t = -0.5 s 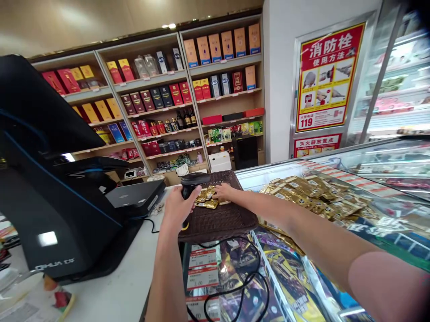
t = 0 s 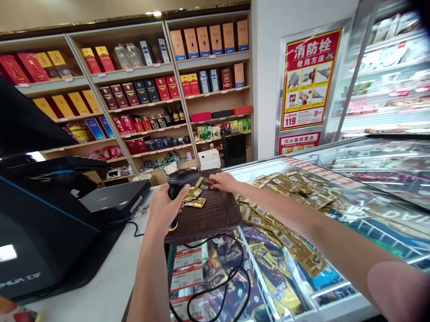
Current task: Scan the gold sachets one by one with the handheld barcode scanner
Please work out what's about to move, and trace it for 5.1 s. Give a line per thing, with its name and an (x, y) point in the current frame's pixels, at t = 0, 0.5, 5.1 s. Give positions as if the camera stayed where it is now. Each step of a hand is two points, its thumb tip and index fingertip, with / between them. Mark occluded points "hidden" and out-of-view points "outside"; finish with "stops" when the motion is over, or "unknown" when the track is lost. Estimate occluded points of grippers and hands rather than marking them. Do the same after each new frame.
black handheld barcode scanner: (181, 182) (224, 183) (220, 182)
gold sachet: (204, 183) (257, 172) hidden
left hand: (191, 185)/(182, 194) (233, 195)/(223, 198) (229, 190)/(217, 194)
right hand: (212, 188)/(211, 183) (263, 174)/(261, 170) (263, 173)/(263, 172)

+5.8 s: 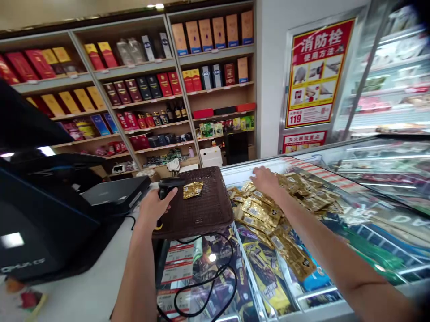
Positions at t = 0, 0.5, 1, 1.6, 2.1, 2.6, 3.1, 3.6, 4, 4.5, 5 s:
black handheld barcode scanner: (169, 185) (151, 185) (159, 177) (212, 184) (211, 182) (182, 180) (162, 183) (171, 184) (175, 183) (173, 182) (221, 184)
gold sachet: (193, 188) (184, 191) (190, 193) (247, 176) (249, 176) hidden hidden hidden hidden hidden hidden
gold sachet: hidden hidden hidden hidden hidden (202, 185) (190, 193) (194, 196) (193, 192) (192, 186) (272, 183)
left hand: (179, 189)/(170, 198) (162, 188)/(155, 198) (171, 182)/(163, 191) (218, 193)/(209, 199) (216, 193)/(209, 197) (191, 187)/(182, 192) (169, 187)/(163, 197) (179, 188)/(172, 196) (182, 188)/(175, 195) (182, 186)/(175, 193) (227, 193)/(217, 197)
right hand: (250, 177)/(253, 175) (179, 197)/(184, 193) (202, 189)/(202, 194) (247, 182)/(249, 182) (250, 181)/(250, 181) (285, 176)/(288, 175) (195, 191)/(189, 191) (202, 193)/(200, 192) unknown

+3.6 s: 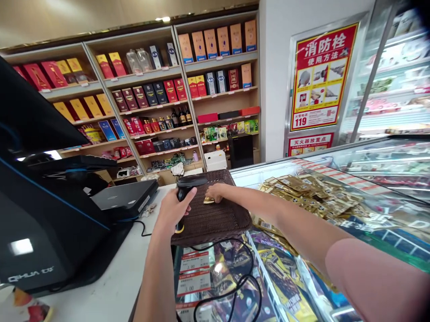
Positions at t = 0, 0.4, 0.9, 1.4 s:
black handheld barcode scanner: (188, 185) (192, 184) (190, 183) (243, 184)
gold sachet: (209, 199) (209, 194) (209, 188) (308, 181)
left hand: (198, 189)/(189, 198) (200, 189)/(191, 197) (200, 187)/(191, 195) (251, 194)/(238, 198)

